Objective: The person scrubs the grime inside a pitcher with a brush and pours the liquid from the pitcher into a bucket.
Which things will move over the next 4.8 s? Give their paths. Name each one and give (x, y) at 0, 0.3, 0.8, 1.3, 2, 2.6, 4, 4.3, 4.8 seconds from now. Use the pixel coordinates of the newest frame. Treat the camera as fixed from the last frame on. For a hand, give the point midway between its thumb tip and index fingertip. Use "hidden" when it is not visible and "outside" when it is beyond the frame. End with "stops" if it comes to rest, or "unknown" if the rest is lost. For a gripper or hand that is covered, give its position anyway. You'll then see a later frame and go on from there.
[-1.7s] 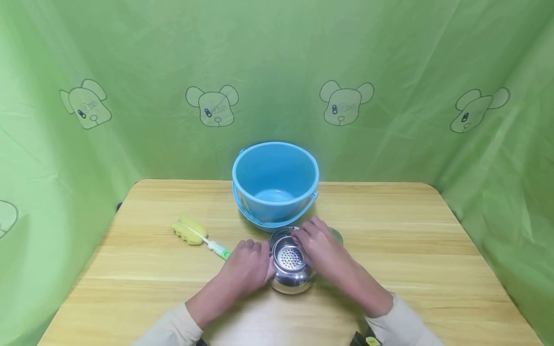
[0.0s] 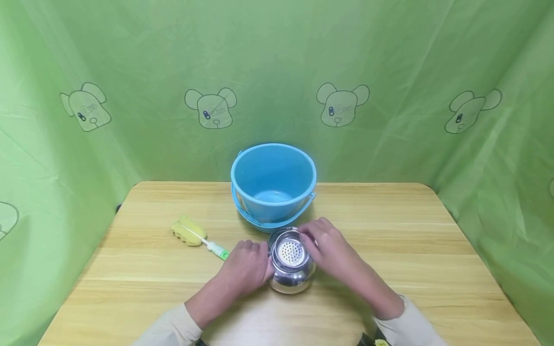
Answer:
round perforated metal strainer: (291, 250) (292, 247) (298, 243) (301, 241) (309, 238) (316, 238) (328, 238) (333, 239) (338, 240)
right hand: (313, 233) (315, 231) (321, 227) (325, 225) (334, 224) (339, 224) (353, 225) (356, 225) (362, 228)

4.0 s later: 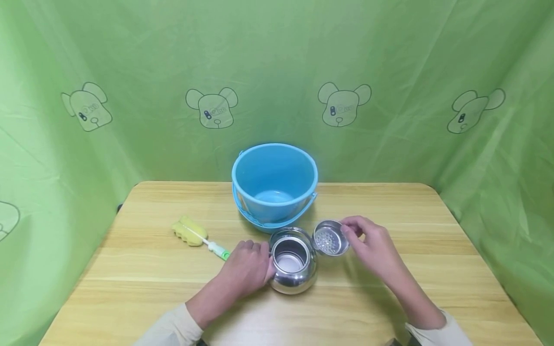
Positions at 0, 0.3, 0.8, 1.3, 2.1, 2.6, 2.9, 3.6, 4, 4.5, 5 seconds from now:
round perforated metal strainer: (330, 238) (334, 239) (340, 241) (345, 241) (351, 243) (354, 246) (357, 248) (360, 251) stops
right hand: (355, 225) (357, 226) (364, 228) (368, 230) (374, 232) (377, 234) (379, 236) stops

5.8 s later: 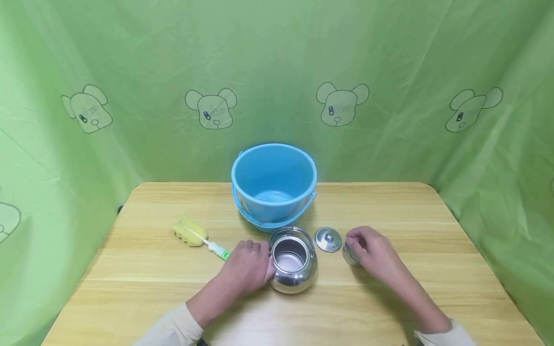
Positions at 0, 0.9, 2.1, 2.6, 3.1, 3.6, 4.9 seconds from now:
left hand: (282, 255) (281, 256) (281, 256) (281, 256) (279, 253) (272, 248) (232, 255)
right hand: (361, 237) (334, 243) (321, 241) stops

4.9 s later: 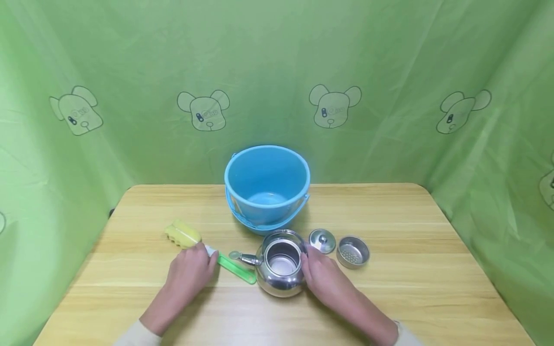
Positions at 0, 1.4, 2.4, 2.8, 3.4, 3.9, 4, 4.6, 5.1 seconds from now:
yellow sponge brush with green handle: (209, 250) (195, 238) (182, 234) (174, 232) (164, 237) (166, 242) (168, 243) (183, 248) (197, 248)
left hand: (225, 257) (204, 249) (193, 241) (188, 236) (185, 234) (190, 238) (191, 240) (205, 248) (220, 248)

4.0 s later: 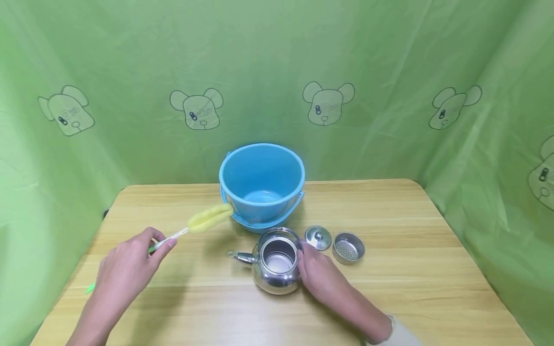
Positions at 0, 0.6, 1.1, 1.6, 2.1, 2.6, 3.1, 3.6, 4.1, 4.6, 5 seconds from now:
yellow sponge brush with green handle: (163, 243) (178, 248) (192, 247) (208, 248) (214, 244) (222, 243) (241, 247) (249, 244) (247, 239) stops
left hand: (187, 239) (201, 247) (216, 247) (231, 248) (236, 245) (245, 247) (261, 248) (264, 246) (266, 243) (254, 230) (259, 233)

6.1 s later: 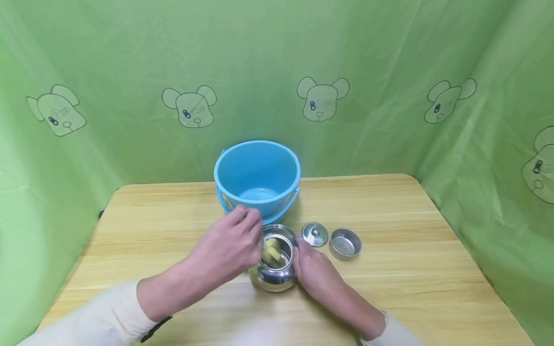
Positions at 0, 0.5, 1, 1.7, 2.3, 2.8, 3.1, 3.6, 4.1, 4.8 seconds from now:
left hand: (262, 225) (266, 226) (270, 228) (272, 222) (270, 225) (262, 230) (255, 231) (257, 235) (264, 233) (272, 232)

